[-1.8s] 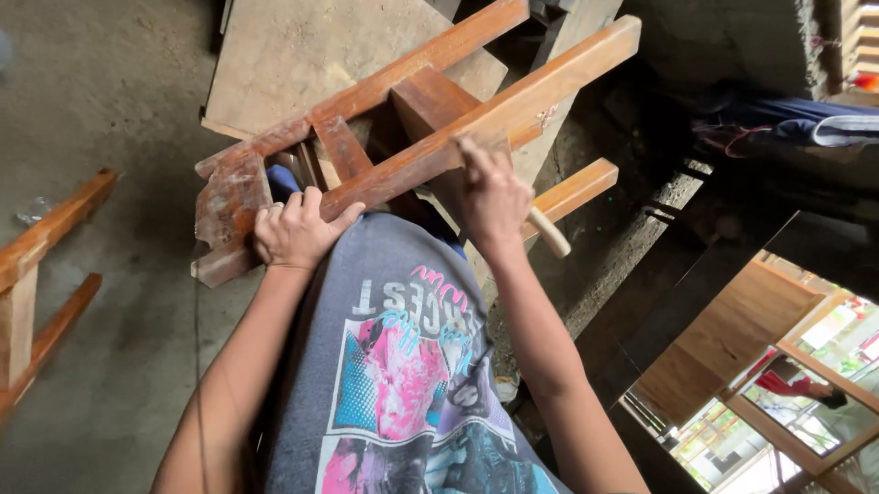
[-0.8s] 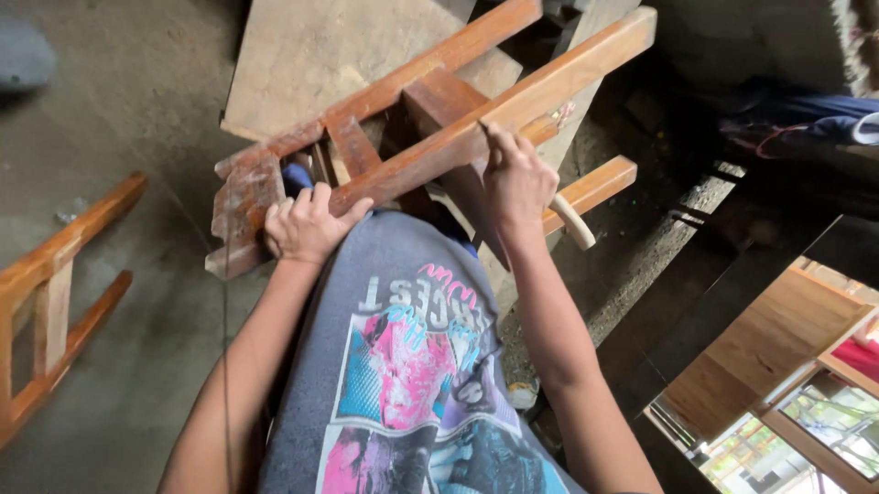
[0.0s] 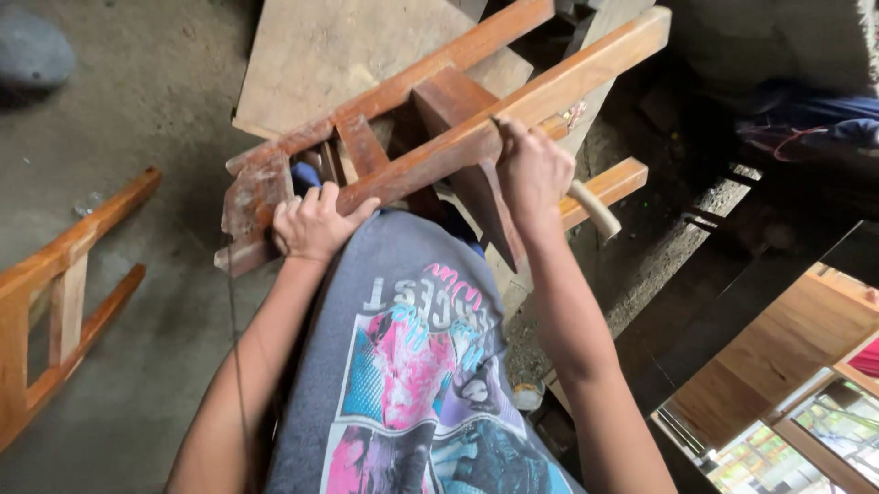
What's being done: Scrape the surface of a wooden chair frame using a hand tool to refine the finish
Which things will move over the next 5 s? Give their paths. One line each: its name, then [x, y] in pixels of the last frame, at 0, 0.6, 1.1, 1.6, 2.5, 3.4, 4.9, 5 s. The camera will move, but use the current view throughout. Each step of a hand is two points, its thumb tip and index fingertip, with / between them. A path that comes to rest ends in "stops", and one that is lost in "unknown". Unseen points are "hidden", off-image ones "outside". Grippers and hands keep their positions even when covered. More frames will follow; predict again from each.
knife with pale wooden handle: [554, 176] [552, 174] [536, 186] [522, 199] [535, 190] [511, 206] [473, 217] [473, 215]
right hand: [504, 143]/[491, 129] [500, 147]/[492, 132] [480, 169]/[480, 143] [477, 166]/[473, 151] [495, 157]/[500, 142] [481, 172]/[475, 157] [456, 194]/[454, 186] [458, 190]/[456, 177]

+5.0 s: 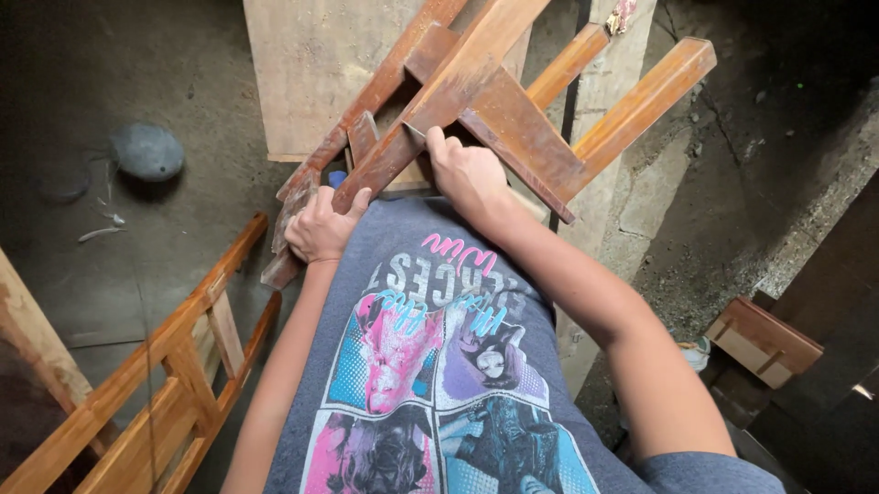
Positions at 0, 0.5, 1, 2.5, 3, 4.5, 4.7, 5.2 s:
knife with pale wooden handle: [474, 172] [520, 112] [491, 159] [517, 125] [539, 108] [530, 116] stops
right hand: [448, 151]/[442, 138] [483, 95]/[482, 77] [463, 137]/[459, 124] [457, 99]/[478, 111] [476, 76]/[495, 87] [479, 94]/[471, 90] [475, 102]/[466, 97] [475, 87]/[472, 93]

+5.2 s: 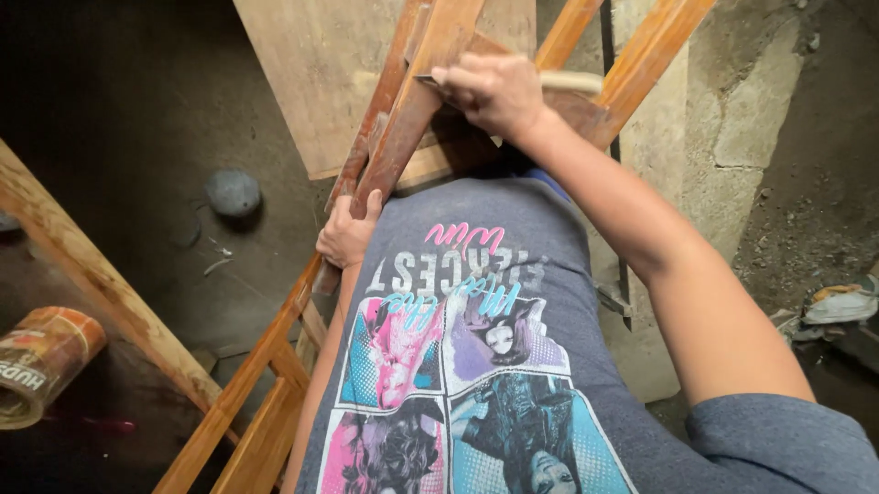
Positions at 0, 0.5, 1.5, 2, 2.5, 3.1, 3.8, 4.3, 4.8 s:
wooden chair with worn reddish finish: [429, 75] [431, 70] [478, 72] [493, 57] [503, 43] [515, 24] [509, 28] stops
knife with pale wooden handle: [511, 81] [518, 71] [395, 27] [396, 26] outside outside outside outside outside
left hand: [376, 192]/[352, 213] [375, 193]/[352, 216] [483, 38]/[442, 40] [487, 56]/[432, 48] [496, 20]/[443, 15] [507, 1]/outside [505, 19]/[450, 8] [503, 25]/[450, 7] outside
right hand: [450, 66]/[449, 73] [445, 90]/[436, 85] [545, 55]/[538, 67] [548, 40]/[546, 57] unknown

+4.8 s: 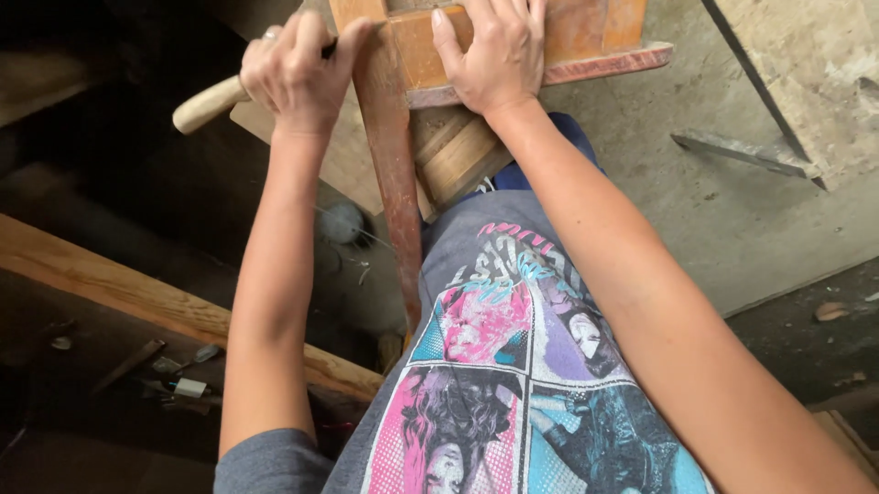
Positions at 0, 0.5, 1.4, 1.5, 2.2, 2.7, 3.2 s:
wooden chair with worn reddish finish: [404, 60] [403, 58] [403, 65] [402, 58] [402, 60] [402, 63] [412, 88]
knife with pale wooden handle: [280, 73] [274, 80] [270, 78] [268, 94] [273, 74] [273, 89] [294, 112]
left hand: [379, 32]/[319, 64] [375, 33]/[323, 66] [374, 33]/[314, 65] [382, 69]/[324, 96] [379, 41]/[322, 67] [381, 55]/[329, 84] [395, 89]/[342, 112]
right hand: [440, 14]/[461, 10] [437, 14]/[461, 13] [436, 15]/[460, 12] [438, 17]/[462, 13] [435, 17]/[461, 12] [436, 19]/[461, 7] [443, 53]/[465, 42]

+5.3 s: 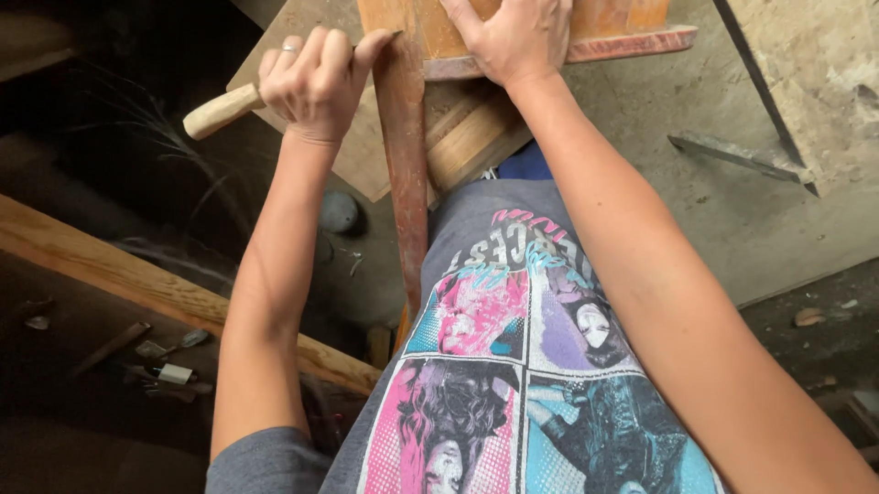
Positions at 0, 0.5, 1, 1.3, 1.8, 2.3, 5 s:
knife with pale wooden handle: [293, 80] [284, 66] [272, 48] [298, 115] [276, 82] [317, 102] [288, 109]
left hand: [393, 41]/[340, 80] [388, 25]/[334, 64] [389, 19]/[326, 51] [405, 99]/[346, 119] [391, 56]/[336, 84] [415, 78]/[358, 104] [397, 80]/[340, 109]

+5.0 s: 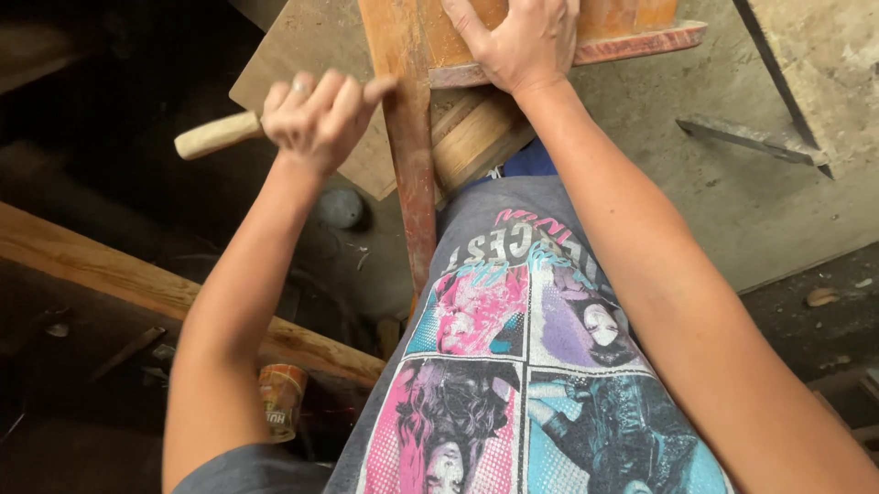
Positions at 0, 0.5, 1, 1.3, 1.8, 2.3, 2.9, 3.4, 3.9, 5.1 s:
wooden chair with worn reddish finish: hidden [413, 44] [358, 99] [393, 58] [398, 55] [400, 54] [401, 57] [397, 58] [396, 60] [399, 69]
knife with pale wooden handle: [287, 115] [335, 142] [379, 166] [473, 39] outside [484, 14] [481, 11] outside outside [446, 137]
left hand: [398, 80]/[341, 112] [261, 157]/[279, 129] [299, 196]/[295, 133] [434, 185]/[372, 167] [431, 180]/[383, 175] [431, 181]/[386, 176] [431, 179]/[387, 177] [434, 180]/[387, 175] [428, 182]/[389, 179] [431, 149]/[388, 133]

